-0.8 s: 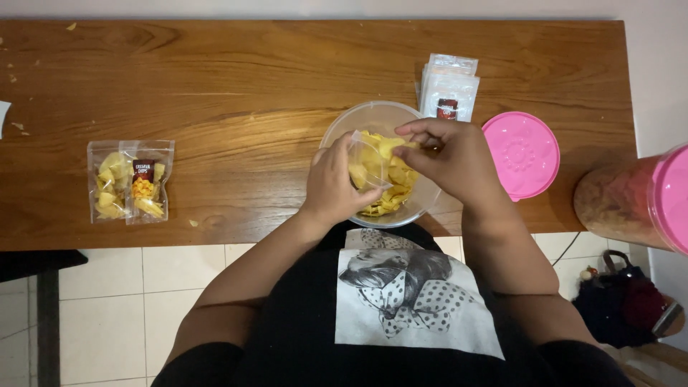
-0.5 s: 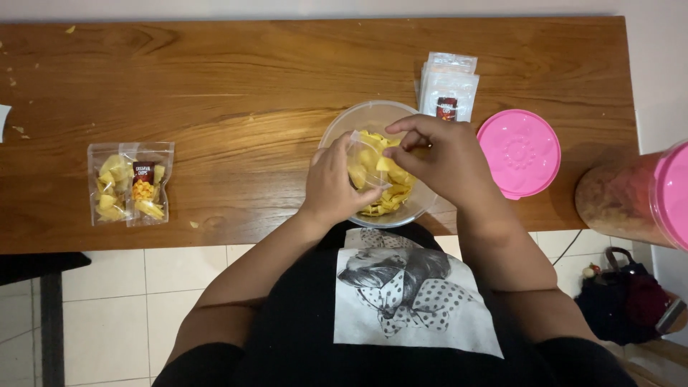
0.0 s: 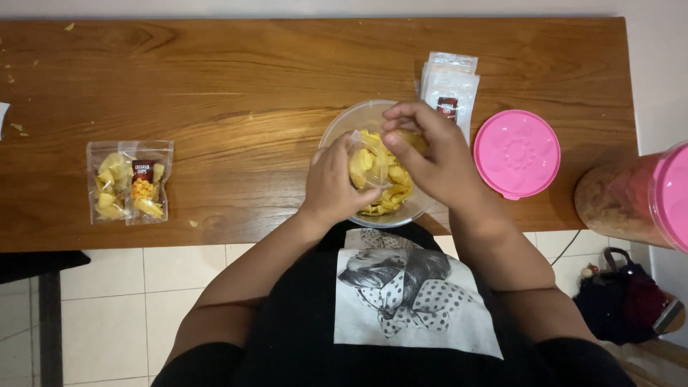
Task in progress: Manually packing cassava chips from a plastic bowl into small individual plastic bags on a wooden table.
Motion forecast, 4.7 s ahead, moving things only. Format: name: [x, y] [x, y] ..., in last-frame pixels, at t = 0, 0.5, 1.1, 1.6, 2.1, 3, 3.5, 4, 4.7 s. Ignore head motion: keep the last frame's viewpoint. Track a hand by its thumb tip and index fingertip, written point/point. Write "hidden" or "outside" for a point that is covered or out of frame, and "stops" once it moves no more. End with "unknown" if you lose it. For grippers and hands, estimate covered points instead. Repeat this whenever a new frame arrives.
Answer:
clear zip bag of chips: [368, 162] [365, 162] [368, 170] [368, 170] [367, 172] [368, 172] [371, 170] [373, 167] [390, 169]
handful of yellow cassava chips: hidden hidden hidden hidden [407, 167] [421, 147] [399, 162] [406, 155] hidden
left hand: [381, 189]/[356, 137] [379, 187]/[355, 137] [397, 210]/[364, 140] [390, 195]/[364, 136] [388, 192]/[362, 136] [391, 197]/[362, 136] [391, 199]/[363, 134] [396, 197]/[364, 134] [382, 195]/[408, 114]
right hand: [384, 136]/[383, 117] [401, 142]/[391, 139] [395, 198]/[396, 193] [398, 207]/[400, 188] [400, 182]/[402, 160] [417, 154]/[418, 131] [385, 175]/[396, 148] [389, 159]/[396, 142] [380, 222]/[388, 191]

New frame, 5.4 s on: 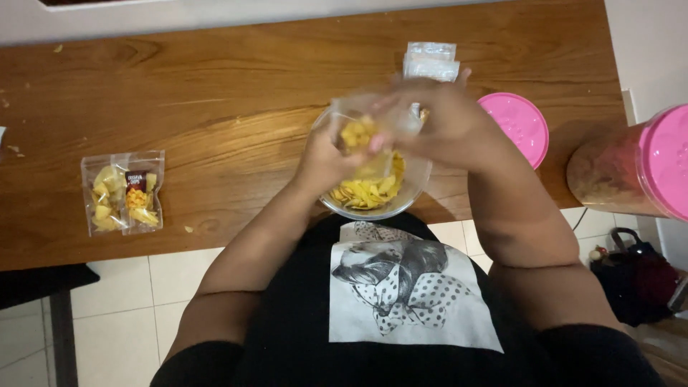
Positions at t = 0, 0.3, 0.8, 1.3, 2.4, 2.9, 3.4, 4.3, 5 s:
clear zip bag of chips: [361, 138] [336, 121] [347, 128] [353, 131] [361, 146] [362, 155] [363, 159] [369, 162] [382, 161]
handful of yellow cassava chips: hidden hidden hidden [397, 162] [380, 129] [381, 157] hidden hidden hidden
left hand: [380, 144]/[361, 113] [359, 140]/[329, 108] [366, 139]/[340, 111] [370, 146]/[347, 117] [380, 167]/[361, 130] [375, 172]/[366, 139] [377, 174]/[368, 139] [378, 136]/[374, 130] [383, 128]/[386, 127]
right hand: [381, 146]/[375, 114] [390, 145]/[386, 137] [381, 198]/[367, 184] [388, 159]/[379, 149] [388, 124]/[388, 112] [363, 171]/[365, 144] [363, 180]/[359, 154] [378, 138]/[379, 130] [401, 137]/[409, 136]

